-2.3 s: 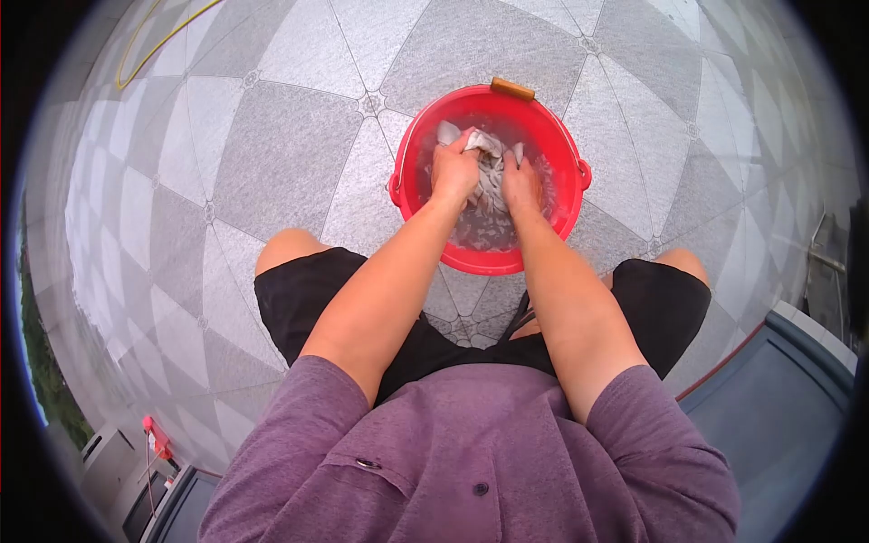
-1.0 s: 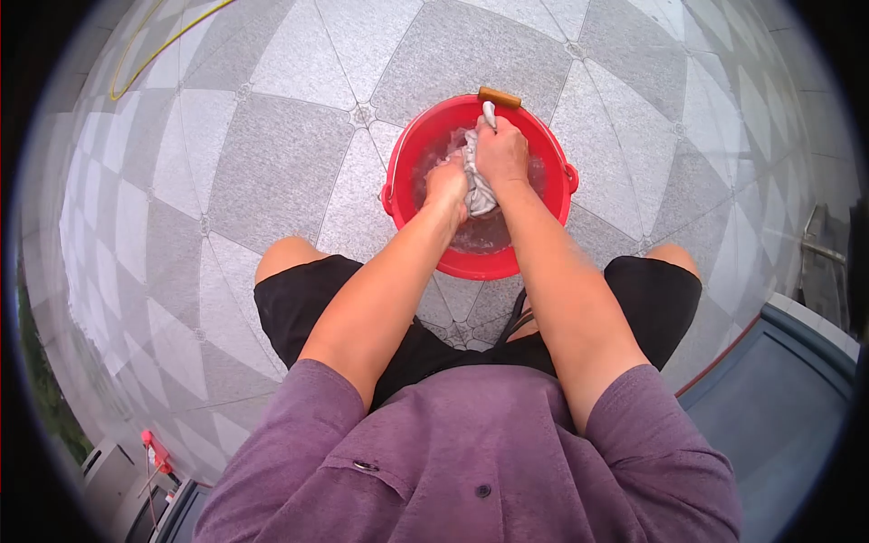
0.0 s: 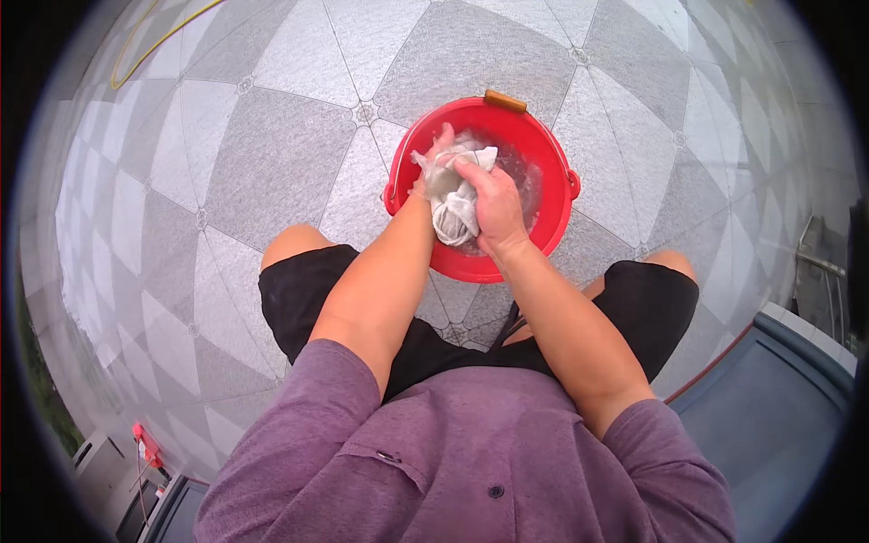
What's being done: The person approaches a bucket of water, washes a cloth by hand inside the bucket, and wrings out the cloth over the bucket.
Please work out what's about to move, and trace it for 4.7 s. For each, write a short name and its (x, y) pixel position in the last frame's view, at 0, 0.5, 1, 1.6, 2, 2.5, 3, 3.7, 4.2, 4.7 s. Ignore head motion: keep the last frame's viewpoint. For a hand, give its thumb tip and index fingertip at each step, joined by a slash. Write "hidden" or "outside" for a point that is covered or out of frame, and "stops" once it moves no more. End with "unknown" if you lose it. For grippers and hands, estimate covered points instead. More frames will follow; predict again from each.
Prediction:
white striped cloth: (455, 194) (482, 184) (479, 209) (466, 157) (478, 188) (474, 208) (467, 168) (471, 177) (476, 177) (470, 163)
left hand: (448, 124)/(483, 141) (465, 148)/(469, 152) (445, 181)/(439, 180) (460, 135)/(481, 145) (464, 158)/(467, 160) (452, 161)/(459, 163) (462, 126)/(495, 150) (466, 175)/(446, 154) (449, 135)/(471, 143) (456, 140)/(477, 150)
right hand: (464, 161)/(449, 158) (494, 145)/(501, 150) (493, 181)/(490, 187) (425, 180)/(433, 177) (491, 154)/(498, 160) (501, 169)/(483, 173) (418, 189)/(427, 190) (483, 181)/(495, 182) (488, 144)/(480, 143) (428, 166)/(446, 176)

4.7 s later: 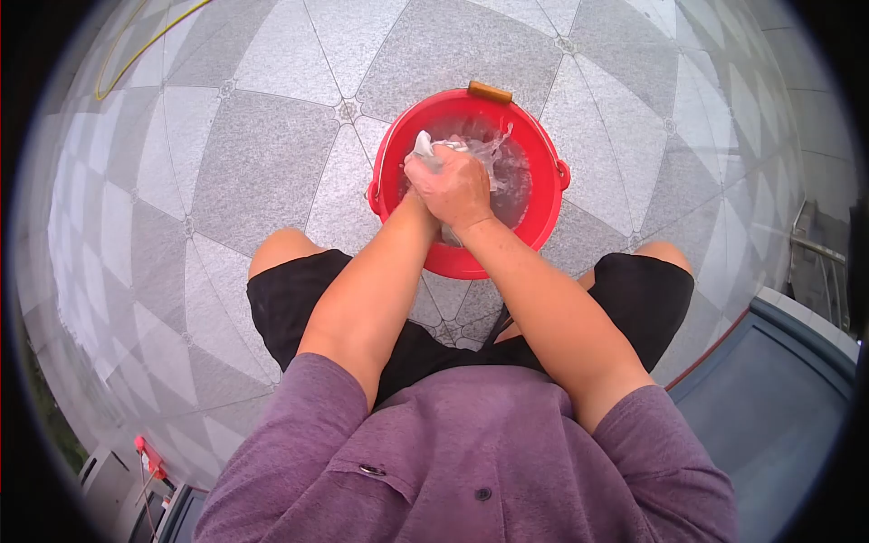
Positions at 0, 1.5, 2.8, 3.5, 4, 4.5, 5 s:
white striped cloth: (455, 156) (450, 178) (451, 162) (455, 194) (455, 184) (456, 188) (457, 198)
left hand: (440, 133)/(461, 143) (451, 147)/(466, 146) (438, 120)/(478, 137) (438, 161)/(433, 166) (427, 127)/(467, 136) (461, 158)/(469, 158) (429, 169)/(430, 165)
right hand: (411, 161)/(430, 170) (427, 145)/(442, 152) (404, 192)/(419, 190) (470, 172)/(477, 176) (468, 151)/(457, 151) (449, 138)/(462, 145) (469, 168)/(471, 173)

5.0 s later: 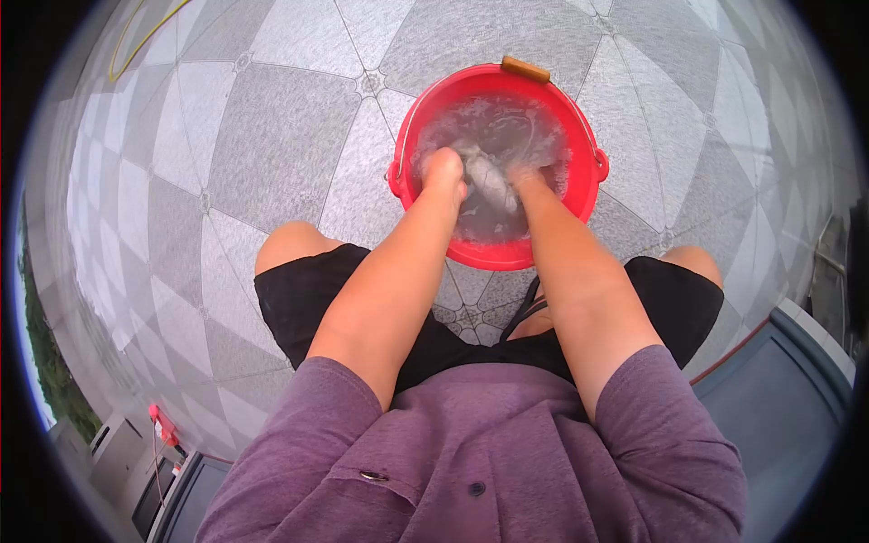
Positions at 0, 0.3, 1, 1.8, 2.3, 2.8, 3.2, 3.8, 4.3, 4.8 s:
white striped cloth: (486, 179) (486, 161) (503, 159) (457, 150) (496, 154) (496, 195) (495, 167) (493, 197) (490, 196) (503, 139)
left hand: (458, 148)/(458, 143) (457, 98)/(493, 106) (489, 130)/(495, 132) (464, 111)/(494, 115) (491, 144)/(483, 145) (465, 166)/(455, 158) (501, 133)/(482, 113) (473, 158)/(465, 143) (463, 154)/(455, 148) (484, 111)/(485, 96)
right hand: (500, 148)/(502, 153) (506, 126)/(493, 122) (511, 113)/(521, 116) (455, 148)/(449, 143) (519, 140)/(523, 132) (513, 175)/(511, 164) (523, 130)/(527, 128) (512, 160)/(512, 153) (515, 161)/(519, 152) (531, 122)/(530, 112)

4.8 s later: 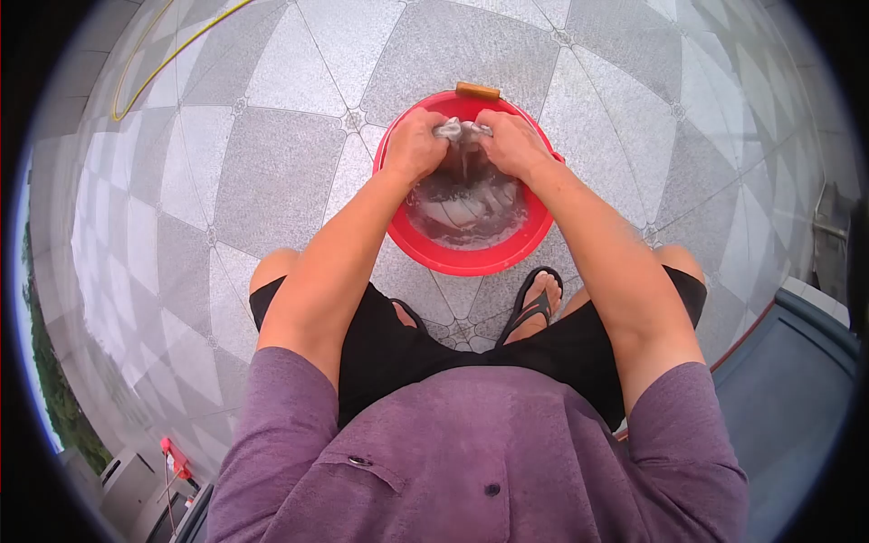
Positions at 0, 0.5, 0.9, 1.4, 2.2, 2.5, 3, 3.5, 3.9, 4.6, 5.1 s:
white striped cloth: (463, 156) hidden (543, 104) (467, 194) hidden (334, 14) (448, 141) (412, 191) (420, 154) (441, 171) (445, 152)

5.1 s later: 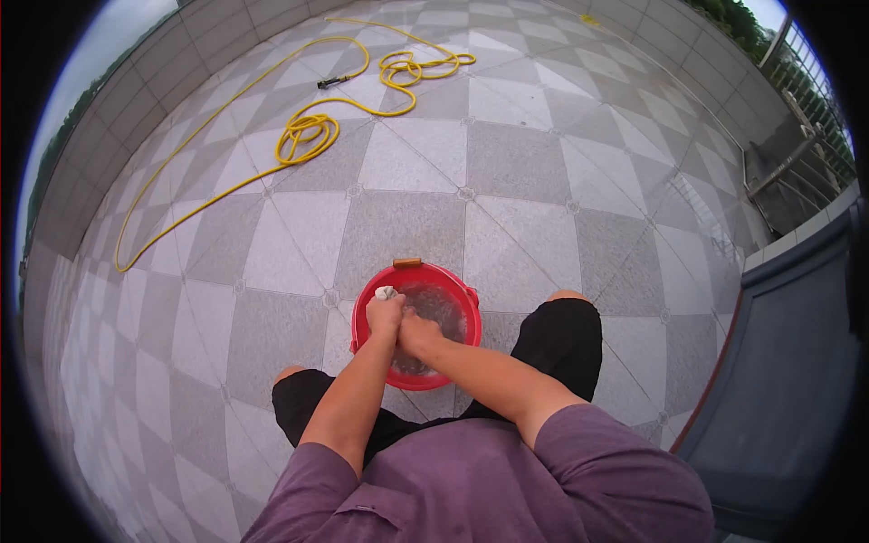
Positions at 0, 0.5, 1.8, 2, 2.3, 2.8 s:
white striped cloth: (396, 310) (398, 287) (381, 309) (374, 290) (336, 331) (399, 317)
left hand: (403, 295)/(395, 297) (354, 249)/(357, 226) (353, 253)/(361, 248) (305, 233)/(324, 214) (315, 278)/(341, 272) (403, 280)/(407, 274)
right hand: (398, 338)/(410, 315) (418, 277)/(398, 292) (401, 299)/(386, 297) (415, 257)/(356, 298) (363, 339)/(311, 328) (386, 339)/(390, 331)

